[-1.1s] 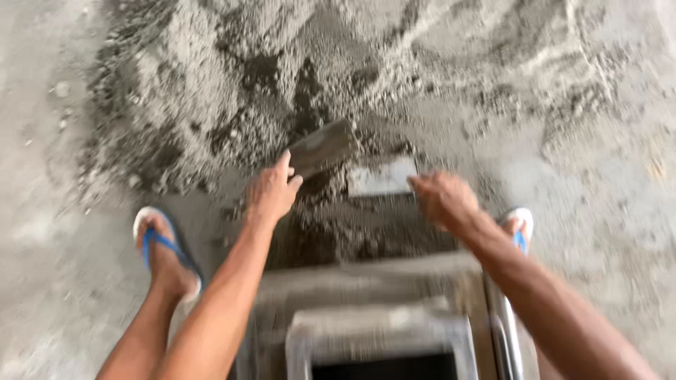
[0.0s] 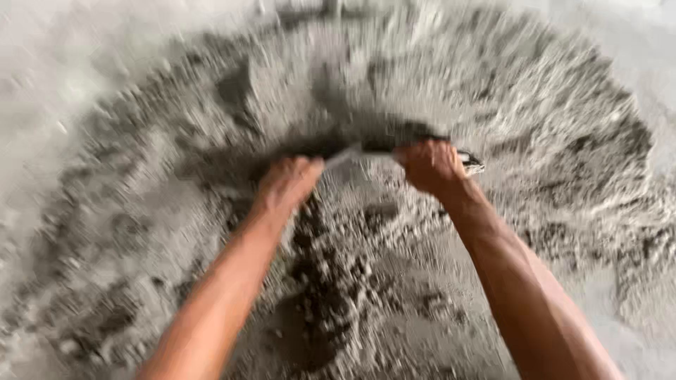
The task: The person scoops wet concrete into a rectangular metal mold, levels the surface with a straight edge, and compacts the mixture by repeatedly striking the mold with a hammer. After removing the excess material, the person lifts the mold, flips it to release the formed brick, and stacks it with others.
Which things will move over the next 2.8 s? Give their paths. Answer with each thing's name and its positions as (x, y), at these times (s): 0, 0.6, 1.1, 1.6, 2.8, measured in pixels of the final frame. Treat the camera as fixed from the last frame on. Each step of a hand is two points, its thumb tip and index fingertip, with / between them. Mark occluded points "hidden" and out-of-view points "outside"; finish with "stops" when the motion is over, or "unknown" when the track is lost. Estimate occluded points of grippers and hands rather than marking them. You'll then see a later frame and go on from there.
dark rectangular metal scraper plate: (336, 159) (344, 257) (280, 184) (293, 241) (348, 263)
light rectangular metal scraper plate: (384, 155) (392, 256) (337, 185) (347, 250) (416, 247)
clump of damp concrete mix: (364, 190) (381, 327) (363, 376) (363, 376) (384, 376)
left hand: (308, 177)/(311, 181) (324, 294)/(320, 290) (243, 192)/(244, 201) (268, 278)/(268, 282) (327, 286)/(326, 296)
right hand: (394, 165)/(406, 158) (406, 290)/(411, 264) (378, 160)/(379, 153) (359, 267)/(367, 267) (468, 271)/(460, 259)

